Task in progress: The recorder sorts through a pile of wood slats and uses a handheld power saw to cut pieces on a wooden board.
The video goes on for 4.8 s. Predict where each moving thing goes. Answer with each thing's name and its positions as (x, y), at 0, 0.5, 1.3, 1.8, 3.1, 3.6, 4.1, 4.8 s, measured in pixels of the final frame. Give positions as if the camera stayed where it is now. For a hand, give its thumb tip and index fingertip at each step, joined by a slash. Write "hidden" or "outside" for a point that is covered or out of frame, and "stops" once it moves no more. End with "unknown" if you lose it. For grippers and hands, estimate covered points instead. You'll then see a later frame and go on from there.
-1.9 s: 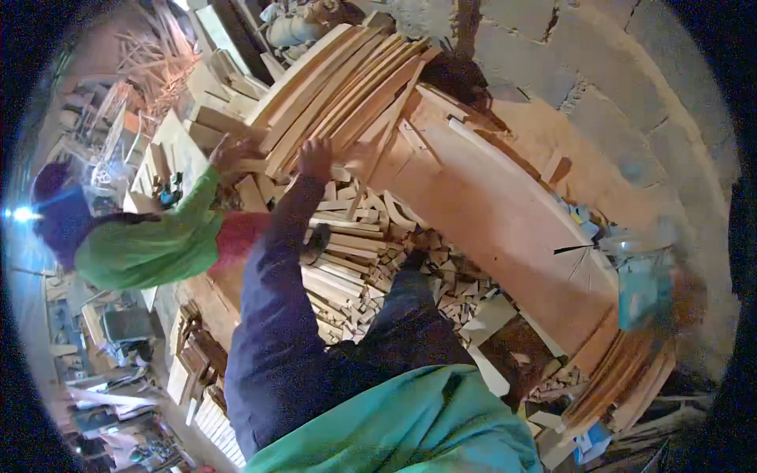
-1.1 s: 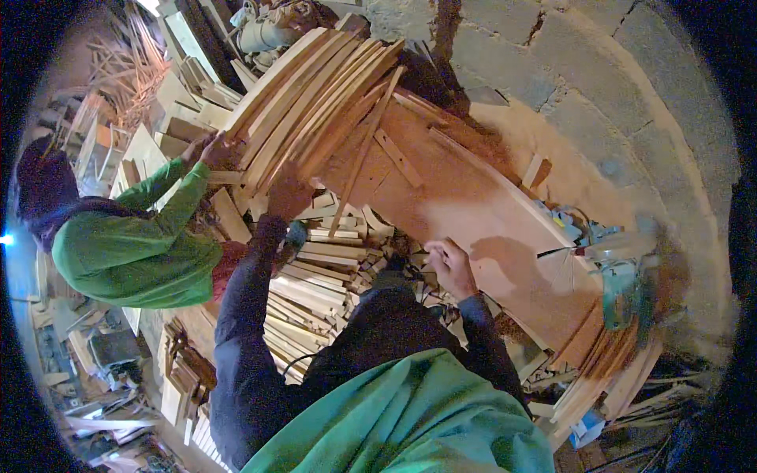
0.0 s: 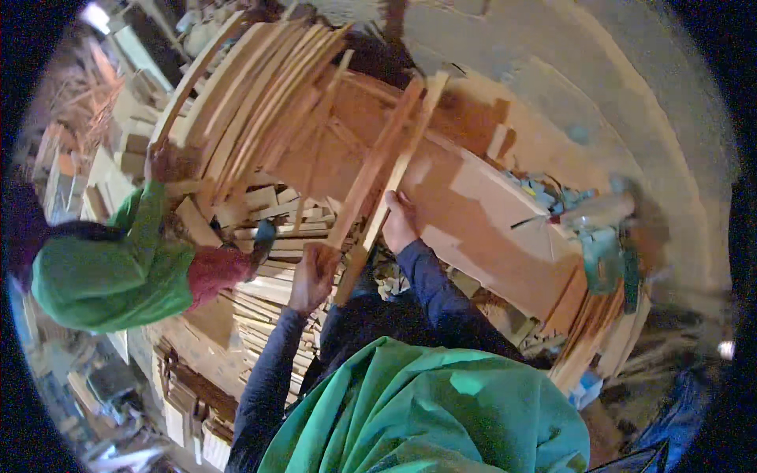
reddish wooden slat: (376, 160) (395, 169) (392, 180) (391, 176) (381, 177) (396, 173) (400, 165) (404, 202)
pale wooden slat: (396, 177) (408, 196) (436, 202) (442, 210) (451, 219) stops
left hand: (330, 259)/(327, 253) (355, 240)/(350, 232) (393, 272)/(398, 276) (353, 252)/(354, 245) (345, 248)/(345, 243) (361, 256)/(364, 254) (364, 256)/(370, 259) (380, 265)/(385, 262)
right hand: (388, 194)/(380, 189) (410, 205)/(402, 195) (443, 201)/(434, 195) (444, 220)/(434, 213) (450, 229)/(438, 224) (442, 243)/(432, 235) (443, 239)/(434, 232) (454, 233)/(439, 230)

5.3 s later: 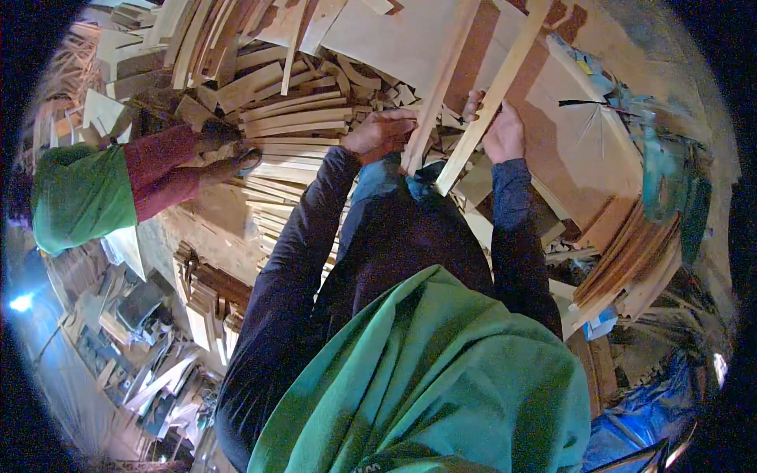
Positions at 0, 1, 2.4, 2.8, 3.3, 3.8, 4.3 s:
reddish wooden slat: (441, 73) (424, 72) (467, 63) (452, 40) (446, 33) (440, 61) (445, 68)
left hand: (409, 122)/(421, 118) (394, 130)/(406, 112) (457, 157)/(472, 90) (449, 139)/(452, 91) (431, 153)/(426, 126) (419, 155)/(425, 133) (425, 152)/(421, 141)

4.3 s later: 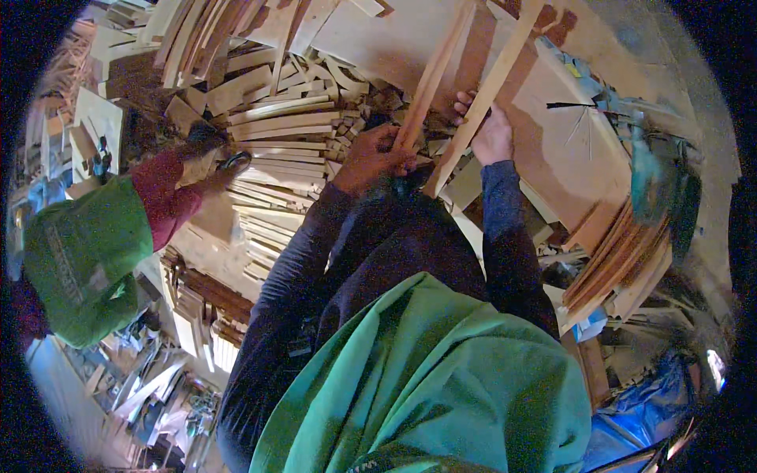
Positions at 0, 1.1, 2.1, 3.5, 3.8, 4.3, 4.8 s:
reddish wooden slat: (434, 71) (546, 76) (480, 65) (470, 75) (459, 58) (442, 23) (444, 37)
pale wooden slat: (488, 90) (499, 78) (484, 69) (479, 76) (471, 58) (455, 22) hidden
left hand: (412, 154)/(408, 143) (497, 166)/(521, 135) (407, 165)/(402, 148) (408, 147)/(402, 133) (291, 62)/(283, 53) (377, 88)/(368, 53) (269, 13)/outside
right hand: (493, 100)/(474, 93) (491, 111)/(458, 107) (478, 93)/(455, 87) (463, 81)/(448, 81) (445, 62)/(440, 67) (426, 30)/(418, 37) (421, 37)/(418, 42)

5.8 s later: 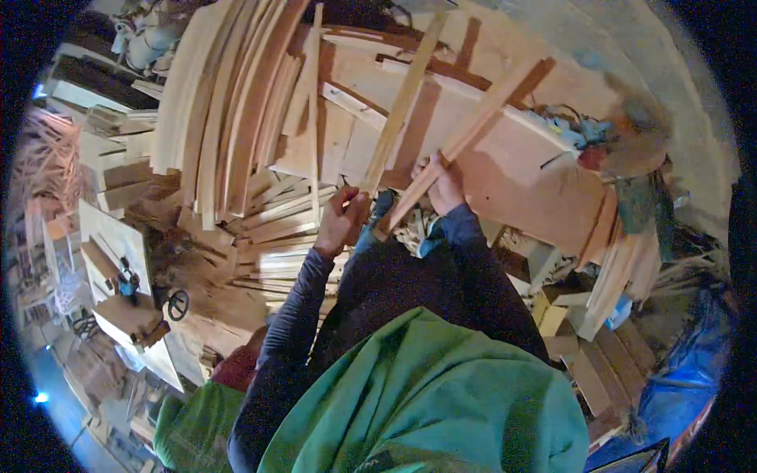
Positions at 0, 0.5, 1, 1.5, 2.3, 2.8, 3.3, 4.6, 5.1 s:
reddish wooden slat: (467, 134) (465, 151) (466, 161) (466, 152) (469, 155) (469, 154) (465, 156) (477, 139) (470, 145)
yellowish wooden slat with dark edge: (402, 104) (402, 143) (397, 149) (405, 158) (414, 142) (417, 141) (442, 146) (455, 130) (437, 155)
left hand: (361, 197)/(364, 198) (376, 211)/(380, 205) (377, 206)/(398, 206) (394, 211)/(413, 205) (409, 213)/(407, 202) (408, 217)/(409, 209) (413, 230)/(413, 220) (420, 228)/(415, 217) (410, 220)/(419, 219)
right hand: (433, 154)/(433, 157) (443, 163)/(442, 167) (447, 173)/(447, 178) (448, 171)/(445, 176) (448, 171)/(445, 176) (448, 171)/(444, 175) (436, 178)/(436, 172) (442, 177)/(440, 175) (459, 165)/(444, 168)

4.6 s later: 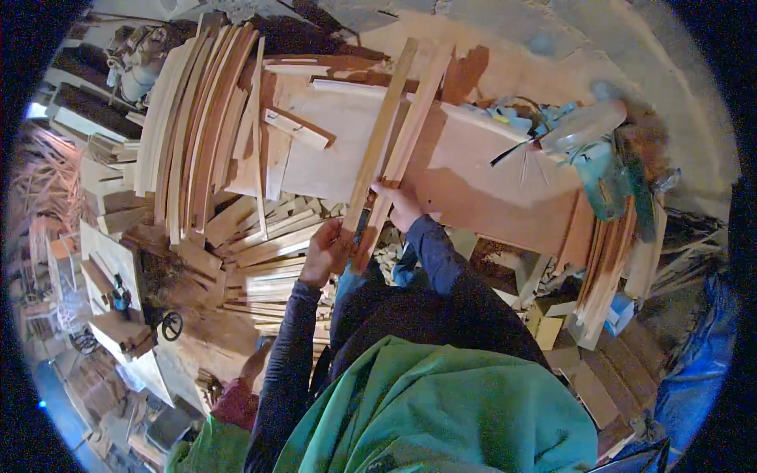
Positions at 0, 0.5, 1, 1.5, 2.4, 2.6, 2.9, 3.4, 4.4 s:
reddish wooden slat: (408, 142) (405, 150) (401, 159) (404, 149) (402, 159) (401, 158) (405, 154) (405, 149) (399, 167)
yellowish wooden slat with dark edge: (381, 136) (361, 162) (354, 171) (372, 135) (397, 157) (396, 156) (401, 152) (401, 148) (396, 165)
light wooden slat: hidden hidden hidden hidden hidden hidden hidden (276, 105) (349, 181)
left hand: (350, 235)/(349, 226) (338, 228)/(350, 227) (330, 223)/(351, 219) (348, 228)/(346, 213) (215, 195)/(201, 181) (196, 193)/(184, 184) (182, 192)/(169, 191) (251, 214)/(250, 209) (328, 218)/(340, 211)
right hand: (374, 184)/(374, 182) (395, 171)/(382, 177) (393, 171)/(381, 178) (402, 166)/(380, 175) (391, 173)/(386, 177) stops

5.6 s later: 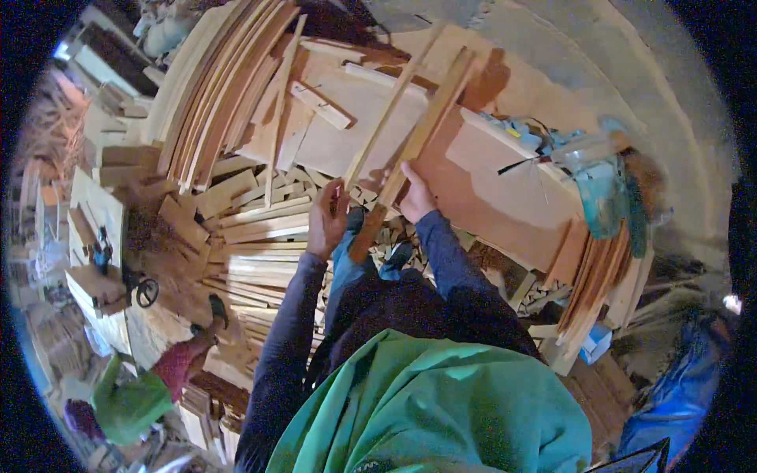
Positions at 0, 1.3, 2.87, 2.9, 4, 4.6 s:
light wooden slat: (388, 112) (405, 154) (440, 122) (439, 122) (423, 116) (428, 115)
left hand: (344, 193)/(346, 187) (393, 156)/(416, 140) (422, 116)/(432, 91) (417, 115)/(428, 88) (306, 70)/(310, 70) (304, 58)/(303, 51)
right hand: (406, 162)/(395, 166) (465, 198)/(471, 197) (510, 165)/(519, 163) (510, 164)/(518, 162) stops

